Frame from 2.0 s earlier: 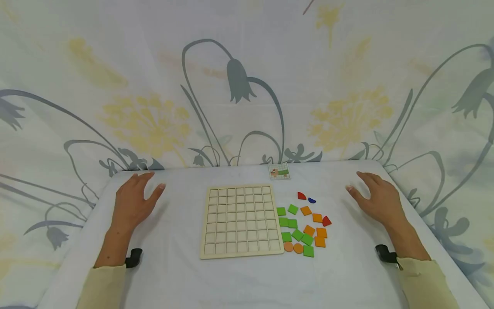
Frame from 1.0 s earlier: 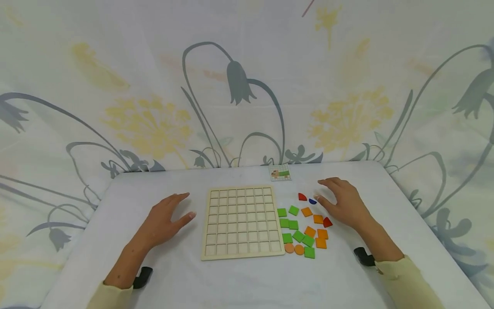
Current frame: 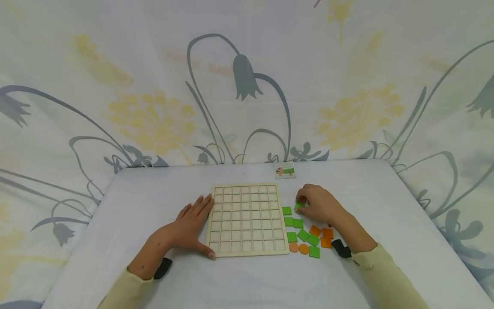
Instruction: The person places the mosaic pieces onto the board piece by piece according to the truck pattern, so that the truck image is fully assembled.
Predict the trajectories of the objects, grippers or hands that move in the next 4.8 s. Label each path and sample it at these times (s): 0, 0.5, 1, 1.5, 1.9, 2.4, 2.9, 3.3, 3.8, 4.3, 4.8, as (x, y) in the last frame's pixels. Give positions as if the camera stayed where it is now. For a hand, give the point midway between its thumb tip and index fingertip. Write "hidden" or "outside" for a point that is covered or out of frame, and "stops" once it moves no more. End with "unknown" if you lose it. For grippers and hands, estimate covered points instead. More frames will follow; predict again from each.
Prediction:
green square tile: (299, 207) (297, 205) (278, 218) (277, 222) stops
green square tile: (287, 211) (287, 211) (287, 211) (287, 211) (287, 211) (287, 211) (288, 211) (285, 208) (271, 216) (267, 221) (267, 223)
right hand: (298, 207) (298, 204) (280, 216) (278, 220) (283, 210) (289, 207) (290, 209) (287, 207) (274, 215) (270, 220) (280, 212)

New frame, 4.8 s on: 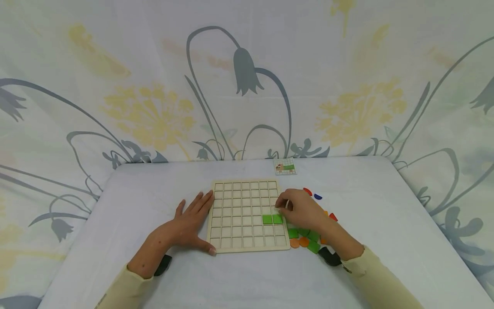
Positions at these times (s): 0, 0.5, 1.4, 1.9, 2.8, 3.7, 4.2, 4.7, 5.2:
green square tile: (299, 220) (299, 220) (300, 219) (300, 218) (276, 207) stops
green square tile: (290, 218) (290, 218) (290, 218) (290, 218) (290, 218) (290, 218) (291, 219) (290, 217) (275, 207)
right hand: (280, 209) (298, 217) (300, 219) (301, 215) (278, 203) (291, 211) (293, 218) (294, 212) (281, 205)

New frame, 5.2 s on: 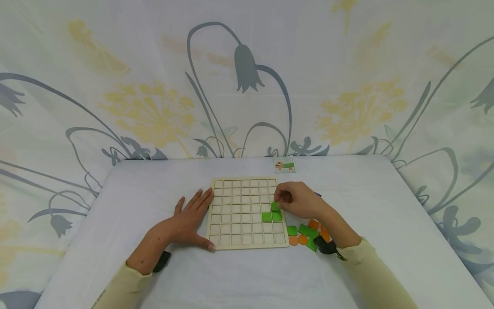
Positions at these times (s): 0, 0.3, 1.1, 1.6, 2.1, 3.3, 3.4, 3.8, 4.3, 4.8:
green square tile: (292, 231) (292, 231) (292, 231) (292, 231) (292, 231) (292, 228) (288, 225) (271, 215) (256, 212) (256, 217)
right hand: (280, 203) (271, 202) (268, 204) (274, 206) (293, 225) (295, 225) (292, 223) (274, 214) (259, 208) (259, 214)

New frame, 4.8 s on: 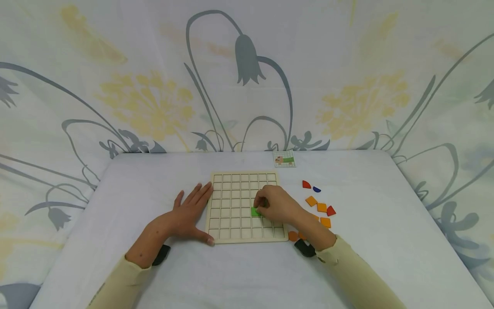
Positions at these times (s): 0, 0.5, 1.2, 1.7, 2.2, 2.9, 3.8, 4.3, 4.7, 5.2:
green square tile: hidden hidden (302, 224) (298, 222) (282, 208) (258, 198) (256, 203) stops
right hand: (259, 209) (280, 209) (305, 224) (302, 222) (284, 210) (260, 196) (265, 198) (304, 216) (313, 229) (312, 229)

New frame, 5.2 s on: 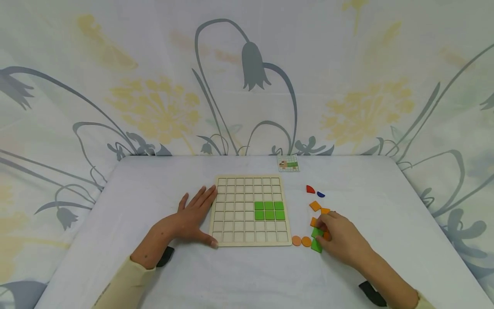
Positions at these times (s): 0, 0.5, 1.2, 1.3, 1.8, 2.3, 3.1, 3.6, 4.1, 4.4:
green square tile: (317, 233) (318, 234) (285, 217) (279, 214) (253, 211) (249, 214) stops
right hand: (316, 233) (315, 234) (286, 217) (279, 215) (256, 208) (251, 211) (301, 225) (316, 248) stops

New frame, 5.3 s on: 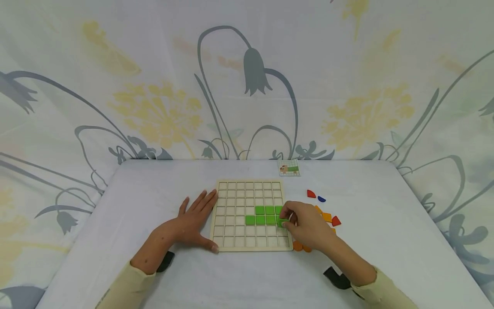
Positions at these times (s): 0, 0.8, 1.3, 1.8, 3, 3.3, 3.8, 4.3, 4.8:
green square tile: (283, 222) (251, 208) (250, 211) (250, 210) (250, 210) (250, 210) (250, 210) (250, 210) hidden
orange square tile: (317, 209) (317, 209) (317, 209) (317, 209) (314, 210) (313, 210) (304, 209) (275, 209) (249, 211)
right hand: (284, 221) (252, 204) (254, 206) (261, 203) (318, 212) (317, 211) (306, 209) (278, 207) (252, 210)

